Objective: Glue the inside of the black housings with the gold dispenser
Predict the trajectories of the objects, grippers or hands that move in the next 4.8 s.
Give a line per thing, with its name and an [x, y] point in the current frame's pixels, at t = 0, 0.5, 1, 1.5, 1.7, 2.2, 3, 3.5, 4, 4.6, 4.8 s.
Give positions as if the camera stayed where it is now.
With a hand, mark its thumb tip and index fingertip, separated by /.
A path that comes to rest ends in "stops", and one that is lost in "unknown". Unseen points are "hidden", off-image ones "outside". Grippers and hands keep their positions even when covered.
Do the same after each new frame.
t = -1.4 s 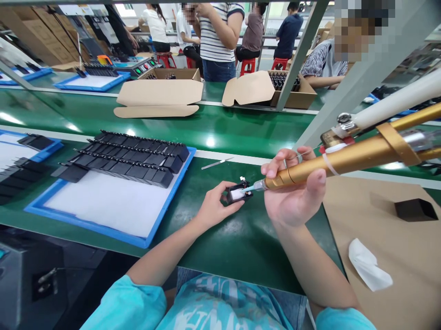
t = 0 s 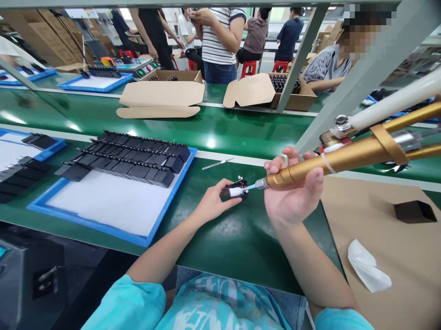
gold glue dispenser: [348, 158] [347, 149] [351, 148] [350, 149] [352, 148] [349, 148] [306, 168] [344, 149] [342, 142] [347, 143] [345, 147]
black charger housing: [234, 192] [231, 191] [236, 193] [226, 191] [222, 191] [210, 188] [79, 168] [82, 174] stops
black charger housing: hidden hidden hidden [289, 150] [289, 150] [289, 150] [289, 150] [289, 150] [246, 140] [254, 197] [249, 194]
left hand: [241, 200]/[237, 188] [238, 197]/[241, 180] [234, 197]/[245, 185] [240, 199]/[247, 195] [242, 205]/[244, 195] [208, 168]/[224, 174] [87, 176]/[75, 160] [159, 140]/[150, 127] [234, 148]/[219, 131] [243, 209]/[246, 178] [241, 203]/[244, 183]
right hand: [316, 167]/[304, 156] [323, 155]/[302, 155] [319, 156]/[301, 154] [316, 155]/[301, 155] [317, 156]/[301, 155] [319, 156]/[303, 155] [312, 159]/[310, 171] [318, 154]/[302, 153] [312, 149]/[303, 149] [315, 150]/[306, 149] [317, 152]/[305, 152]

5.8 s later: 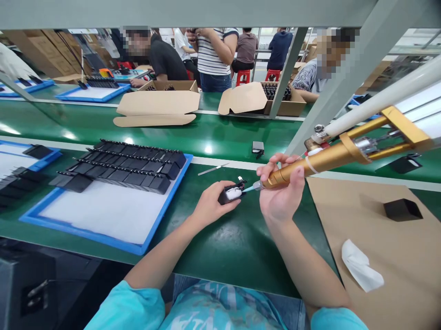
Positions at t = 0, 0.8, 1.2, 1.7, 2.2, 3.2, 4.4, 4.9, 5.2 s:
gold glue dispenser: [329, 159] [330, 159] [331, 162] [327, 158] [326, 157] [326, 156] [330, 157] [322, 154] [321, 157]
black charger housing: [232, 193] [242, 198] [243, 199] [232, 196] [236, 193] [233, 195] [210, 187] [193, 187] [193, 187]
black charger housing: [258, 148] [258, 148] [258, 148] [258, 148] [258, 148] [258, 148] [258, 148] [224, 139] [210, 136]
left hand: [237, 200]/[235, 187] [247, 205]/[243, 191] [250, 206]/[245, 191] [239, 203]/[236, 191] [240, 196]/[244, 189] [238, 198]/[241, 191] [211, 174]/[210, 166] [187, 144]/[178, 135] unknown
right hand: [300, 166]/[288, 162] [301, 170]/[285, 155] [299, 173]/[281, 163] [302, 168]/[290, 153] [303, 164]/[291, 151] [302, 164]/[290, 151] [303, 161]/[293, 150] [302, 160]/[292, 148] [303, 157]/[291, 149]

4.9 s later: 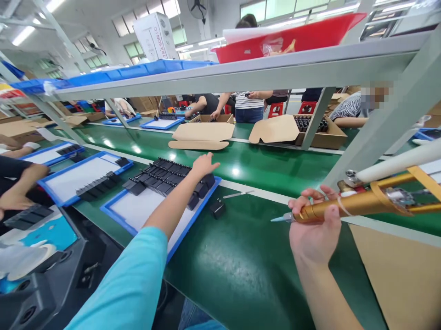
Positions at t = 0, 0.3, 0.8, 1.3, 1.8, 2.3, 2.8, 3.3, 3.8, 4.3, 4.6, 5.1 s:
gold glue dispenser: [358, 204] [359, 207] [364, 204] [368, 195] [365, 197] [360, 212] [358, 217] [359, 218] [355, 220] [356, 230] [354, 227] [359, 215]
black charger housing: [243, 171] [235, 166] [226, 160] [259, 246] [253, 250] [255, 241] [245, 229] [246, 230] [250, 233] [257, 241] [256, 237] [248, 232]
right hand: [333, 207]/[323, 190] [334, 202]/[322, 190] [336, 202]/[325, 189] [338, 199]/[334, 189] [339, 200]/[333, 189] [332, 214]/[314, 195] [329, 224]/[309, 204] [327, 223]/[308, 210] [333, 228]/[308, 205] [330, 241]/[303, 220] [330, 237]/[304, 207] [332, 222]/[315, 199]

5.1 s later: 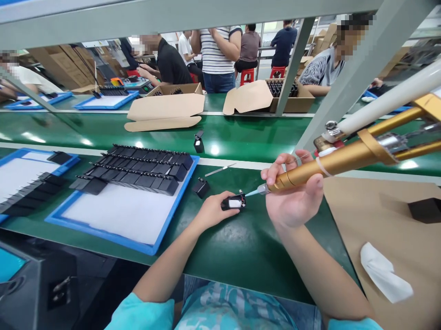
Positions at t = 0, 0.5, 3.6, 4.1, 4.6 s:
gold glue dispenser: [342, 159] [340, 157] [317, 151] [333, 150] [341, 153]
black charger housing: [234, 203] [237, 200] [208, 192] stops
black charger housing: [198, 144] [198, 144] hidden [253, 185] [241, 218]
left hand: [238, 211]/[238, 198] [239, 203]/[246, 195] unknown
right hand: [318, 172]/[298, 154] [318, 171]/[300, 153] [303, 168]/[290, 154] [310, 163]/[308, 155] [312, 164]/[307, 154]

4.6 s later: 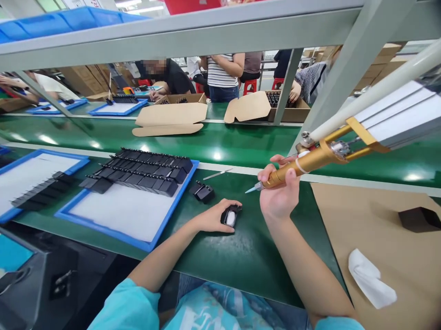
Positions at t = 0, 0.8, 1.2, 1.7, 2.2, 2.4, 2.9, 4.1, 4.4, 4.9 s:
gold glue dispenser: [314, 160] [308, 166] [310, 168] [310, 169] [308, 170] [308, 175] [309, 174] [311, 165] stops
black charger housing: [230, 216] [227, 202] [224, 200] [224, 202] [234, 207] [236, 210] [235, 208] [232, 208] [234, 212] hidden
left hand: [234, 232]/[242, 204] [232, 211]/[231, 197] [231, 208]/[230, 194] [231, 209]/[230, 194] [238, 215]/[238, 199] [240, 219]/[240, 202] [239, 217]/[238, 200] [234, 212]/[241, 203] [235, 215]/[243, 205] [241, 218]/[241, 208]
right hand: [290, 169]/[288, 160] [291, 177]/[274, 164] [289, 179]/[273, 167] [289, 182]/[274, 167] [292, 184]/[273, 168] [291, 191]/[269, 176] [291, 188]/[272, 171] [294, 176]/[280, 158] stops

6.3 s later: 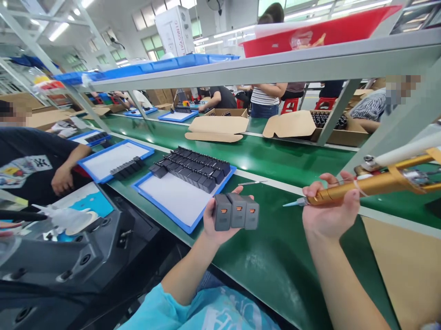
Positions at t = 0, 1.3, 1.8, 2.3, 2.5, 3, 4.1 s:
gold glue dispenser: [376, 184] hidden [340, 190] [388, 178] [387, 177] [383, 173] [376, 179]
black charger housing: [223, 213] [165, 171] [163, 174] hidden hidden hidden hidden
black charger housing: [238, 213] [170, 173] [168, 176] hidden hidden hidden hidden
black charger housing: [252, 215] [173, 173] stops
black charger housing: hidden [298, 168] [298, 168] [298, 168] [298, 168] [289, 164] [283, 215]
left hand: [212, 194]/[243, 187] [180, 180]/[171, 165] [176, 180]/[154, 179] [194, 175]/[186, 181] [252, 176]/[248, 167] [287, 178]/[281, 158] [277, 228]/[284, 206]

